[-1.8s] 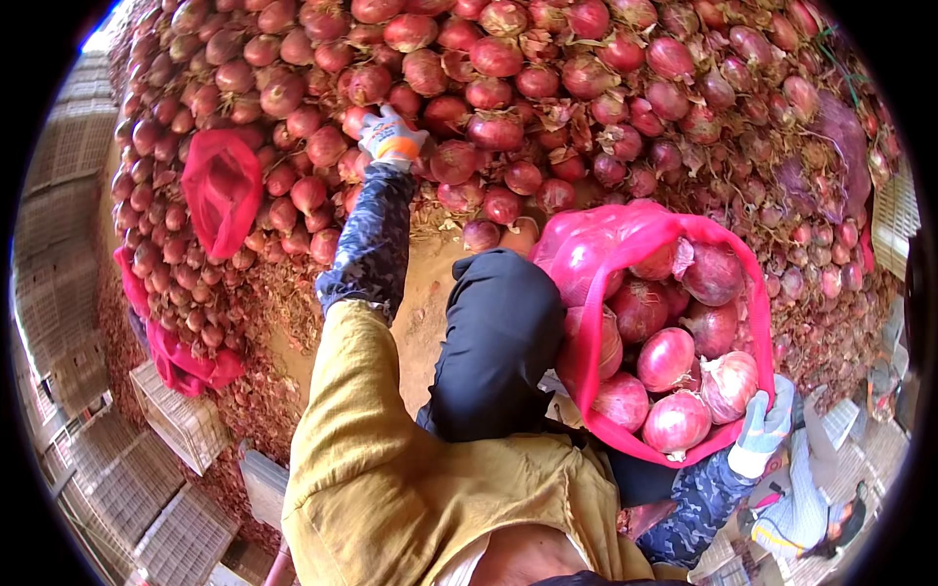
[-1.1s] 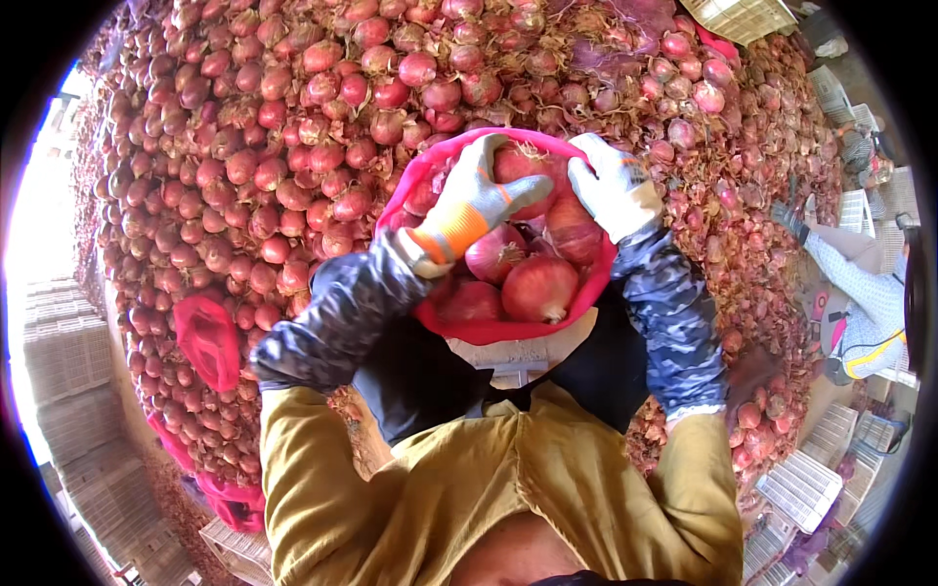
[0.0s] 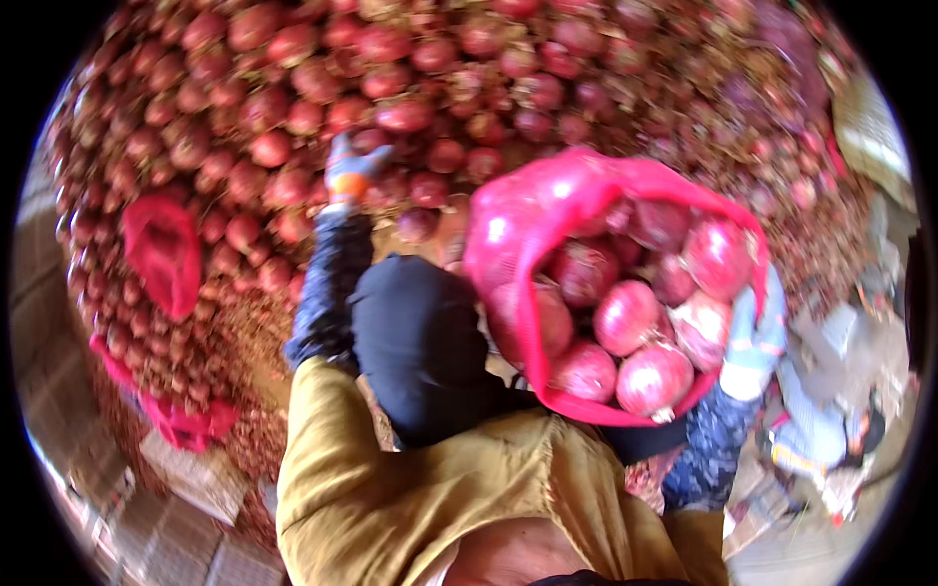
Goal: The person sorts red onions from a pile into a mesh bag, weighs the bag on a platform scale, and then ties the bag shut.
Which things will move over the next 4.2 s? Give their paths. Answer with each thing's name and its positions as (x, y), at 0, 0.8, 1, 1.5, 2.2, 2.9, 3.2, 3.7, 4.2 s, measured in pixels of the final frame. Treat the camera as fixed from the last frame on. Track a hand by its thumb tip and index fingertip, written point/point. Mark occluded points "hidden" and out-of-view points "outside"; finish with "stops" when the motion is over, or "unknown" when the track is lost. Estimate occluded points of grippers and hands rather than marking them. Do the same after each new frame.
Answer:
pink mesh bag of onions: (616, 286) (616, 341) (616, 301) (623, 285) (618, 317) (638, 358) (621, 371) (617, 358) (619, 329)
red onion: hidden (609, 296) (637, 291) (646, 292) stops
large red onion: hidden hidden hidden (342, 160) (394, 131) (627, 357) (538, 418) (561, 402) (578, 424)
left hand: (392, 150)/(358, 130) (625, 316)/(619, 259) (668, 300)/(654, 249) (335, 150)/(318, 140) (350, 135)/(375, 80) (522, 326)/(520, 285) (517, 386)/(545, 372) (526, 394)/(517, 339) (525, 406)/(541, 391)
right hand: (750, 293)/(765, 265) (706, 346)/(728, 322) (729, 317)/(739, 290) (749, 314)/(759, 290) (713, 323)/(769, 276) (617, 441)/(659, 285) (547, 459)/(516, 388) (588, 446)/(587, 374) (549, 423)/(583, 383)

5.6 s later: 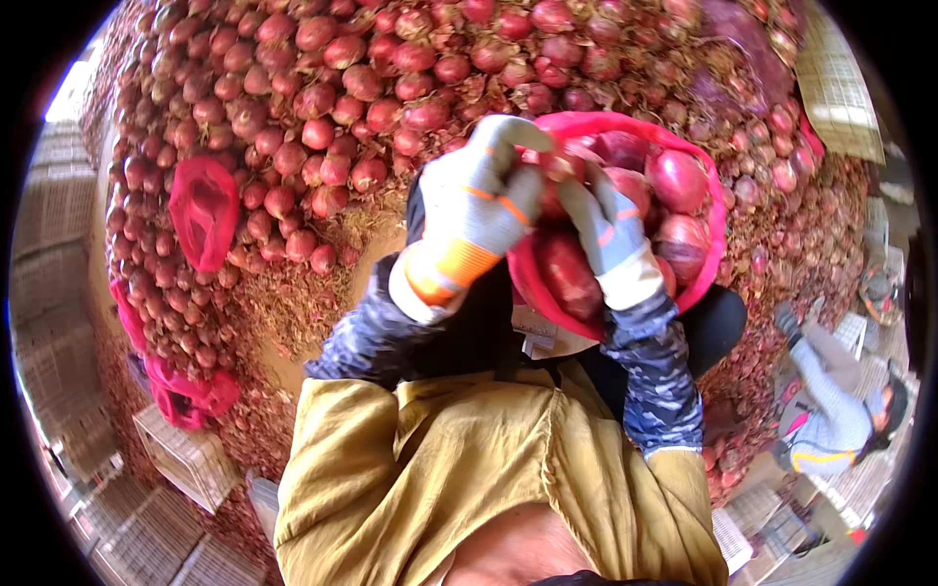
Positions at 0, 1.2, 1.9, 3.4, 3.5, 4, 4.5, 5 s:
pink mesh bag of onions: (619, 220) (621, 230) (606, 207) (625, 215) (618, 208) (596, 204) (592, 206) (621, 209)
red onion: (550, 179) (644, 166) (553, 180) stops
left hand: (531, 168)/(541, 144) (652, 195)/(655, 153) (446, 73)/(470, 53) (635, 131)/(646, 105) (626, 100)/(651, 82) (454, 186)/(448, 160) (478, 175)/(473, 140) (457, 45)/(441, 15)
right hand: (583, 213)/(557, 180) (570, 226)/(567, 199) (581, 220)/(590, 168) (565, 217)/(598, 154) (569, 223)/(604, 159) (574, 231)/(578, 178) (572, 225)/(603, 157) (581, 227)/(636, 153)

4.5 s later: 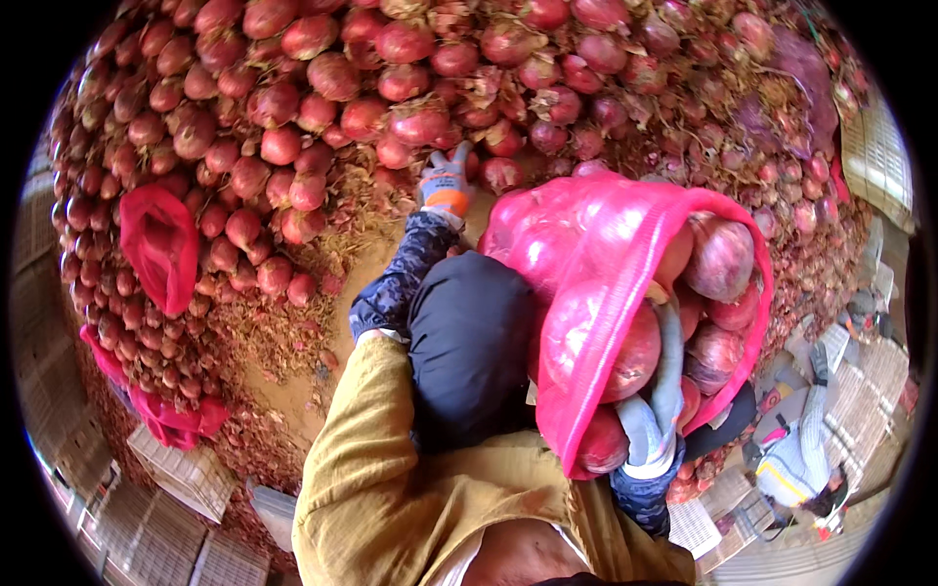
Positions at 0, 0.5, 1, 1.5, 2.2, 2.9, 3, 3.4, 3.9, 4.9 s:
pink mesh bag of onions: (633, 315) (672, 349) (675, 379) (663, 360) (647, 320) (665, 378) (665, 378) (665, 378) (652, 406) (655, 341)
pair of red onions: hidden (452, 75) (661, 321) (676, 362) (676, 357) (676, 351) (676, 351) hidden hidden hidden
large red onion with dry tuft: hidden hidden hidden hidden (452, 117) (797, 277) (802, 265) (730, 444) (681, 461) (665, 468)
left hand: (472, 187)/(465, 144) (488, 98)/(450, 18) (664, 354)/(729, 338) (676, 387)/(734, 356) (459, 110)/(446, 88) (801, 270)/(816, 215) (823, 319)/(833, 222) (718, 470)/(781, 419) (666, 488)/(730, 437) (587, 471)/(625, 445)
right hand: (618, 380)/(670, 287) (629, 386)/(713, 303) (746, 406)/(781, 366) (754, 332)/(790, 281) (625, 384)/(650, 297) (788, 335)/(803, 279) (790, 325)/(799, 268) (671, 417)/(719, 385) (684, 439)/(694, 427) (712, 460)/(754, 402)

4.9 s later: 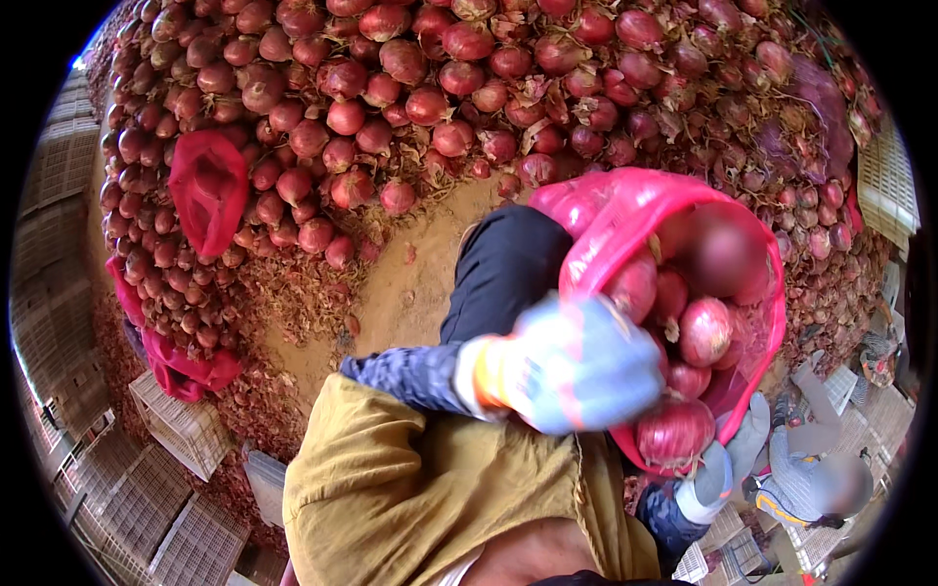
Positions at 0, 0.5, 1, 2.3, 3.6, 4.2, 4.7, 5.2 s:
pink mesh bag of onions: (667, 308) (660, 297) (707, 360) (677, 304) (683, 322) (724, 347) (675, 300) (680, 353)
red onion: hidden (459, 145) (750, 338) (735, 395) stops
red onion: hidden hidden hidden hidden (411, 58) (485, 90) (771, 270) (799, 273)
left hand: (601, 409)/(638, 382) (464, 135)/(437, 136) (718, 368)/(790, 284) (469, 67)/(463, 57) (423, 102)/(413, 76) (483, 54)/(494, 33) (751, 171)/(755, 165) (764, 277)/(791, 255)
right hand: (716, 444)/(758, 390) (742, 428)/(748, 362) (744, 411)/(746, 387) (778, 399)/(786, 371) (764, 371)/(799, 356) (782, 365)/(854, 339) (732, 283)/(800, 232) (762, 274)/(831, 224)

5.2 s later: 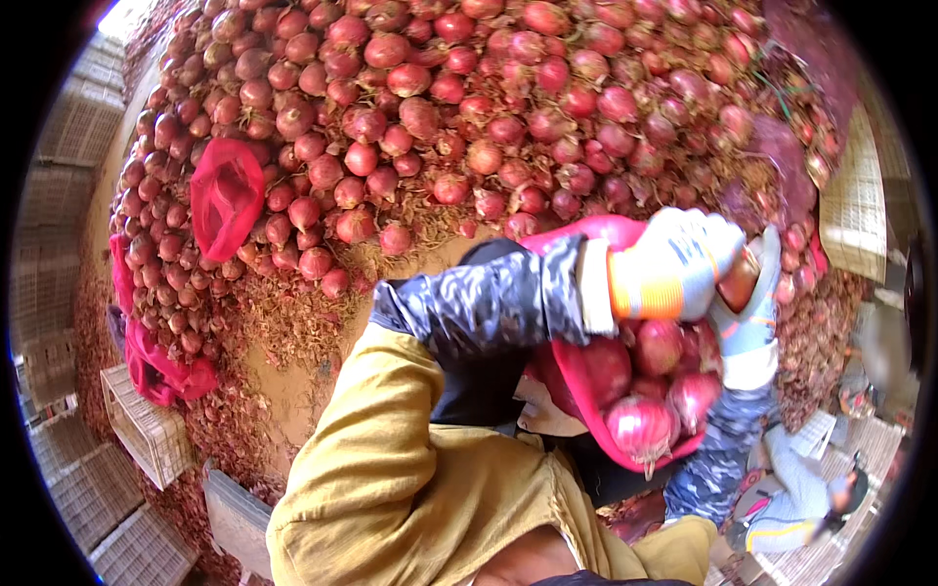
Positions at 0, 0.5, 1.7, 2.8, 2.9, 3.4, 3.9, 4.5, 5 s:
pink mesh bag of onions: (638, 352) (617, 315) (637, 335) (637, 322) (636, 323) (637, 337) (648, 331) (638, 347) (621, 309)
red onion: hidden hidden hidden (358, 225) (357, 226) (429, 180) (691, 270) (686, 262) (683, 257)
left hand: (706, 284)/(727, 263) (436, 118)/(397, 107) (343, 245)/(371, 215) (366, 222)/(336, 217) (373, 220)/(331, 220) (405, 158)/(446, 153) (651, 203)/(645, 183) (692, 237)/(713, 226) (388, 153)/(360, 139)
right hand: (707, 288)/(762, 234) (714, 305)/(755, 256) (679, 349)/(686, 314) (700, 375)/(703, 344) (697, 378)/(702, 347) (665, 369)/(692, 314) (672, 284)/(734, 238) (668, 295)/(714, 239) (675, 310)/(727, 264)

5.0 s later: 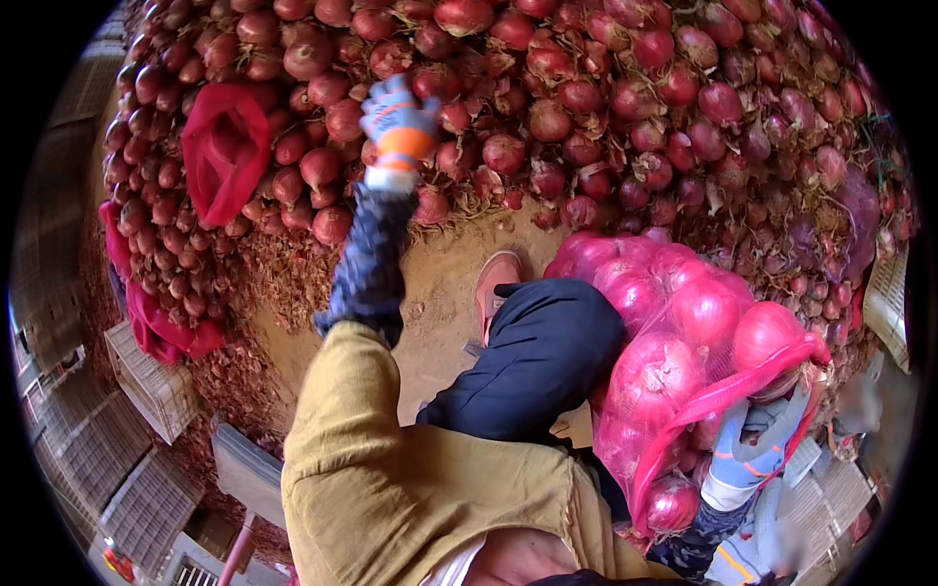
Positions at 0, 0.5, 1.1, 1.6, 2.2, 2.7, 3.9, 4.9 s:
pink mesh bag of onions: (689, 374) (721, 431) (710, 459) (704, 401) (702, 391) (731, 460) (702, 374) (714, 506)
red onion: (768, 344) (780, 386) stops
red onion: hidden (650, 178) (742, 511) (754, 421) stops
red onion: hidden hidden hidden hidden (406, 164) (748, 533) hidden (732, 483)
red onion: hidden hidden hidden hidden hidden hidden (324, 155) (661, 501)
left hand: (434, 101)/(398, 80) (641, 206)/(645, 104) (723, 368)/(739, 349) (635, 348)/(656, 319) (386, 156)/(400, 141) (717, 535)/(811, 489) (347, 160)/(309, 142) (630, 505)/(657, 515)
right hand: (740, 397)/(803, 370) (781, 443)/(839, 390) (742, 456)/(756, 385) (723, 402)/(747, 375) (763, 428)/(768, 411) (774, 494)/(790, 475) (752, 475)/(761, 460) (672, 521)/(692, 489)

